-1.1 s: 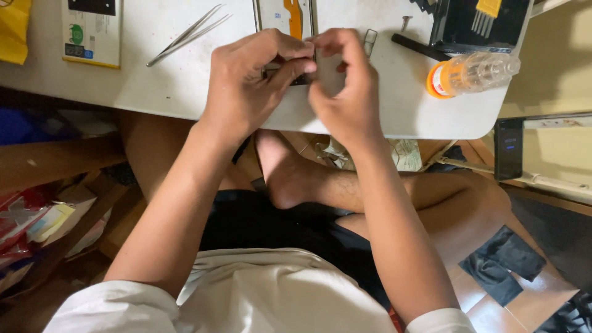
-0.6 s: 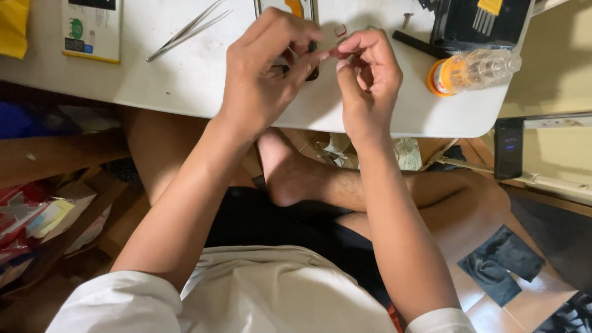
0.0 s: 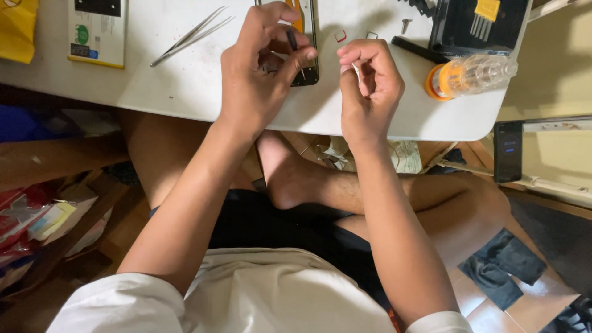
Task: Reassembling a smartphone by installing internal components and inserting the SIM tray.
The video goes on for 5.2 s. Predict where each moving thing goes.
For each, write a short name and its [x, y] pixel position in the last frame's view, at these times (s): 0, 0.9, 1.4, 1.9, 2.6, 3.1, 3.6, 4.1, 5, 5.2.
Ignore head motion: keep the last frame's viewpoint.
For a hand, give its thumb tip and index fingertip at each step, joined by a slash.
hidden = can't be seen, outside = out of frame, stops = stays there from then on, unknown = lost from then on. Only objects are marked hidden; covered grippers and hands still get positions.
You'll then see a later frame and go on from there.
opened smartphone with orange flex cable: [290, 22] [290, 22] [306, 15] outside outside outside outside outside outside outside
small black precision screwdriver: [292, 41] [298, 37] [273, 42] [252, 46] [191, 15] [257, 22] [265, 21] [237, 5] [241, 21] [252, 26]
left hand: [316, 56]/[294, 29] [320, 50]/[296, 21] [265, 28]/[265, 8] [278, 77]/[280, 51] [206, 24]/[205, 0] [265, 33]/[261, 5] [269, 31]/[273, 3] [252, 25]/outside [249, 42]/[248, 12] [255, 40]/[259, 16]
right hand: [346, 73]/[344, 64] [347, 76]/[344, 67] [316, 85]/[314, 58] [309, 77]/[302, 56] [301, 70]/[296, 51] [270, 85]/[266, 12] [278, 67]/[267, 14] [285, 77]/[261, 12] [282, 73]/[259, 29] [280, 72]/[266, 41]

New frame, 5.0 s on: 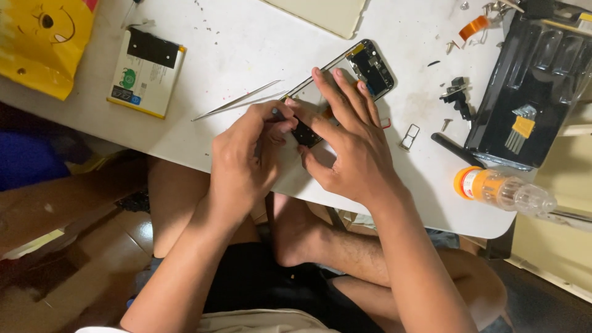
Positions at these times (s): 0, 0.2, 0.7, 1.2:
small black precision screwdriver: [277, 115] [288, 123] hidden hidden
left hand: [281, 132]/[286, 111] [287, 133]/[297, 119] [289, 149]/[312, 124] [288, 133]/[302, 120]
right hand: [304, 149]/[289, 107] [303, 149]/[294, 119] [300, 147]/[287, 105] [298, 145]/[284, 102]

